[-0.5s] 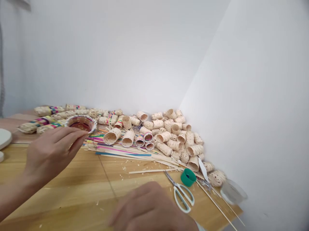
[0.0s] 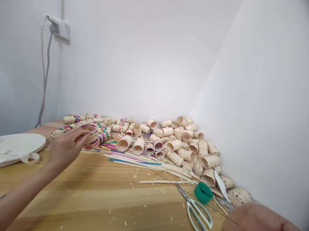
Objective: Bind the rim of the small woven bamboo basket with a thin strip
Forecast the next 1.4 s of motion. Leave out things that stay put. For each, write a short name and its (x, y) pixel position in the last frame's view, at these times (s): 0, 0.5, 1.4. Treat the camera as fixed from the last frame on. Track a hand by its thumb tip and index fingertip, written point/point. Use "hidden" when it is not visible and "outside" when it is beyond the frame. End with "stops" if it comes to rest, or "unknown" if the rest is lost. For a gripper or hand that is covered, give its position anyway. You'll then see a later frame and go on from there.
small woven bamboo basket with purple and pink stripes: (90, 137) (111, 170) (116, 187)
left hand: (88, 133)/(90, 135) (116, 157)/(114, 160) (118, 170)/(118, 176)

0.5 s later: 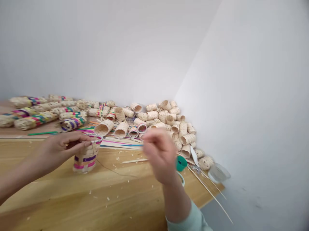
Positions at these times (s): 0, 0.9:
small woven bamboo basket with purple and pink stripes: (86, 155) (95, 171)
left hand: (90, 141)/(90, 145) (95, 154)/(96, 160)
right hand: (139, 144)/(135, 144) (104, 161)/(105, 162)

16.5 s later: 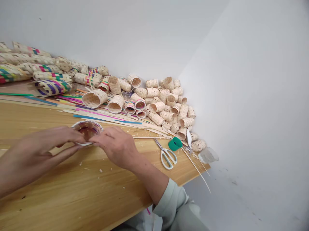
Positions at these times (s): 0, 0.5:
small woven bamboo basket with purple and pink stripes: (87, 133) (86, 149)

